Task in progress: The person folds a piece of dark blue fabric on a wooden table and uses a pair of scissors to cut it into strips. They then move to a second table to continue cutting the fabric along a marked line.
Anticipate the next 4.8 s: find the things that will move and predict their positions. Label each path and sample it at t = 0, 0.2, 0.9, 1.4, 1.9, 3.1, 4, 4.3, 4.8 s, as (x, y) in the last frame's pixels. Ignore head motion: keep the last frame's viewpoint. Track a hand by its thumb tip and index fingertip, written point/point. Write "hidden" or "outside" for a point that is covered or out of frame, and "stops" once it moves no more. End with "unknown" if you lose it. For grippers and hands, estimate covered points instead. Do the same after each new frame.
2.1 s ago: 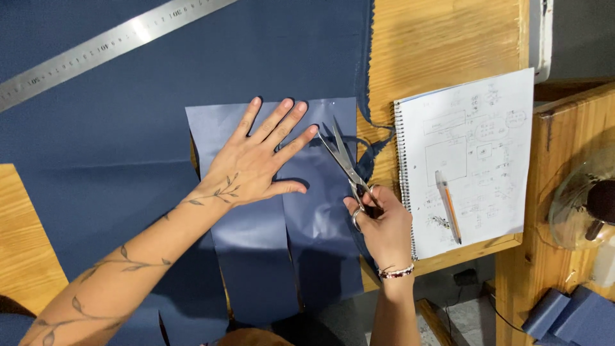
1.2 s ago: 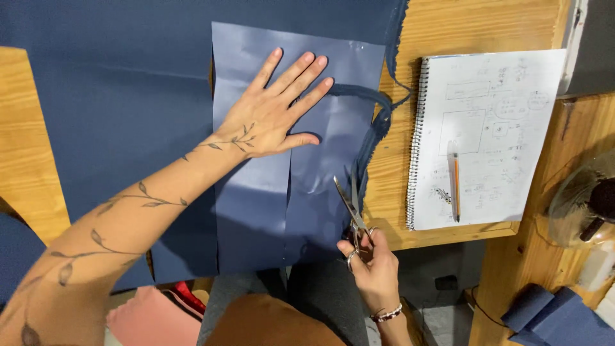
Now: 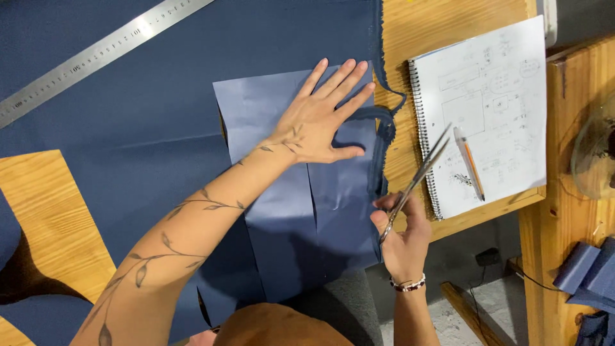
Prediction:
silver metal scissors: (408, 190) (368, 183) (315, 161) (309, 150) (305, 144) (305, 127) (301, 103) (300, 92) (297, 79)
left hand: (366, 154)/(375, 84) (320, 77)/(314, 25) (280, 111)/(281, 69) (281, 113)/(280, 68) (280, 113)/(276, 67) (281, 113)/(277, 67) (278, 111)/(273, 64) stops
right hand: (376, 210)/(386, 207) (343, 214)/(352, 221) (312, 189)/(317, 207) (294, 178)/(302, 194) (287, 171)/(304, 192) (285, 153)/(307, 178) (285, 128)/(305, 158) (283, 118)/(306, 148) (283, 105)/(304, 137)

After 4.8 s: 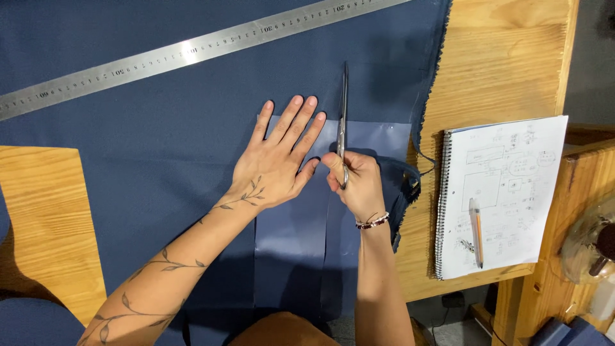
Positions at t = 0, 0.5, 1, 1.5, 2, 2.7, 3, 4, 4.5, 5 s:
silver metal scissors: (343, 130) (344, 129) (388, 212) (390, 209) (400, 211) (362, 228) (314, 181) (338, 109) (341, 104) (410, 143)
long wide blue fabric strip: (292, 213) (292, 213) (292, 213) (292, 213) (296, 217) (296, 218) (293, 232) (288, 228) (291, 224) (295, 216)
left hand: (319, 158)/(324, 113) (318, 156)/(325, 111) (324, 199)/(316, 160) (245, 265)/(243, 256) (279, 266)/(280, 272) (273, 267)/(257, 260) (276, 263)/(251, 259) (316, 203)/(308, 179) (315, 177)/(302, 146) (332, 178)/(313, 142)
right hand: (324, 151)/(336, 185) (321, 147)/(334, 180) (396, 238)/(391, 247) (404, 239)/(421, 237) (409, 265)/(384, 238) (343, 275)/(335, 265) (317, 216)/(282, 212) (337, 132)/(299, 135) (357, 118)/(300, 127) (424, 167)/(436, 173)

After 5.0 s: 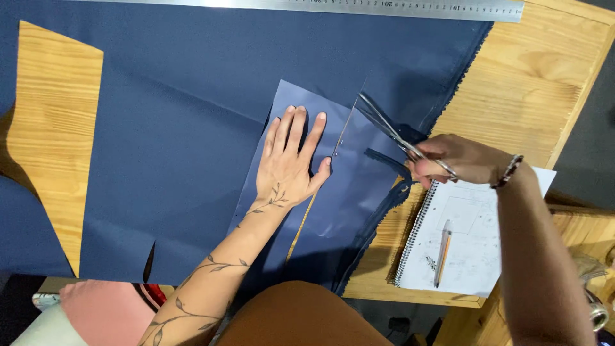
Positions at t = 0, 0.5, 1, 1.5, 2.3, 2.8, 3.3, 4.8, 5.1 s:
silver metal scissors: (409, 147) (410, 135) (403, 133) (395, 150) (265, 200) (265, 203) (254, 255) (262, 241) (304, 160)
long wide blue fabric strip: (283, 183) (283, 183) (283, 183) (283, 183) (283, 195) (265, 217) (264, 212) (276, 198) (278, 193)
left hand: (328, 155)/(322, 115) (333, 158)/(324, 112) (335, 161)/(328, 117) (233, 224)/(225, 214) (236, 276)/(220, 271) (221, 290)/(220, 281) (215, 290)/(211, 280) (268, 234)/(262, 230) (261, 238)/(285, 223)
right hand: (414, 172)/(424, 182) (417, 168)/(446, 148) (407, 165)/(445, 131) (391, 171)/(402, 187) (233, 225)/(242, 216) (234, 221)/(244, 214) (228, 271)/(246, 247) (223, 268)/(245, 244) (276, 189)/(289, 173)

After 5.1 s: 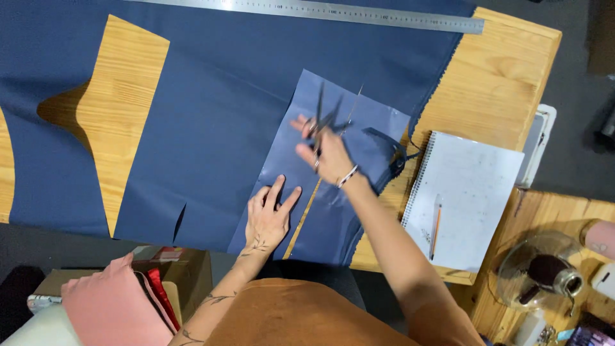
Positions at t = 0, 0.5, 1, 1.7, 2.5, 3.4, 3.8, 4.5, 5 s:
silver metal scissors: (318, 128) (336, 82) (366, 56) (408, 117) (399, 117) (396, 113) (388, 112) (383, 107) (373, 103)
left hand: (276, 203)/(299, 189) (298, 180)/(299, 179) (326, 116)/(332, 95) (342, 118)/(339, 86) (341, 117)/(340, 86) (340, 117)/(334, 86) (340, 116)/(331, 84) (340, 116)/(323, 84) (342, 117)/(323, 83)
right hand: (296, 149)/(305, 141) (314, 99)/(318, 100) (347, 73)/(333, 89) (415, 143)/(432, 138) (407, 141)/(423, 137) (401, 139)/(421, 131) (396, 137)/(413, 130) (391, 131)/(411, 124) (381, 125)/(403, 118)

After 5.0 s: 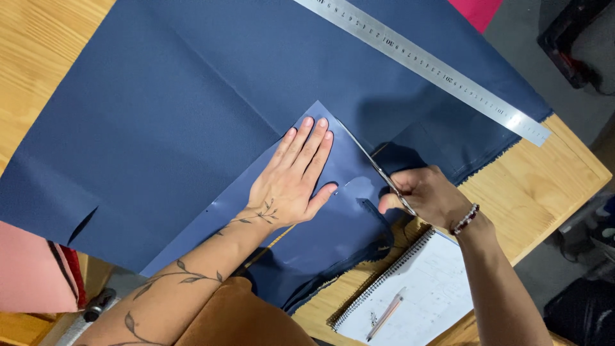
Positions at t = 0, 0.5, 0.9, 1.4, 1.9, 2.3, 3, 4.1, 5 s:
silver metal scissors: (381, 171) (378, 166) (373, 160) (369, 154) (369, 159) (364, 161) (363, 159) (382, 170) (382, 170)
long wide blue fabric strip: (274, 197) (274, 197) (274, 197) (274, 197) (274, 197) (274, 197) (266, 200) (260, 197) (225, 245)
small metal pin: (210, 207) (210, 207) (210, 207) (210, 207) (210, 207) hidden hidden hidden (192, 285)
left hand: (337, 184)/(332, 134) (339, 187)/(330, 131) (340, 191)/(329, 132) (340, 191)/(329, 132) (341, 193)/(329, 134) (335, 199)/(334, 142) (317, 199)/(317, 160) (225, 217)/(220, 212) (202, 293)/(192, 291)
right hand: (379, 206)/(406, 206) (373, 200)/(401, 201) (367, 193)/(397, 196) (364, 190)/(396, 189) (361, 190)/(392, 191) (352, 193)/(385, 201) (349, 187)/(377, 200) (281, 236)/(292, 229) (177, 324)/(214, 313)

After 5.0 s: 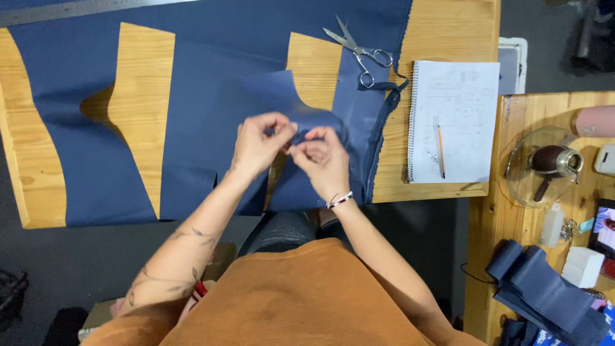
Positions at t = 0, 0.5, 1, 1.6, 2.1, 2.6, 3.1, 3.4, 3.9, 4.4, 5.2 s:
long wide blue fabric strip: (293, 125) (284, 99) (276, 76) (276, 65) (276, 65) (276, 65) (277, 66) (296, 65) (292, 88) (302, 97) (296, 95)
small metal pin: (289, 150) hidden hidden hidden (279, 113) (279, 107) (383, 150) (440, 174) hidden hidden hidden
right hand: (292, 150)/(306, 138) (344, 101)/(352, 86) (311, 133)/(310, 129) (278, 119)/(282, 111) (282, 121)/(288, 110) (278, 118)/(283, 104) (421, 166)/(425, 158) (437, 174)/(440, 170) (323, 206)/(331, 193) (322, 204)/(329, 200) (344, 103)/(352, 99)

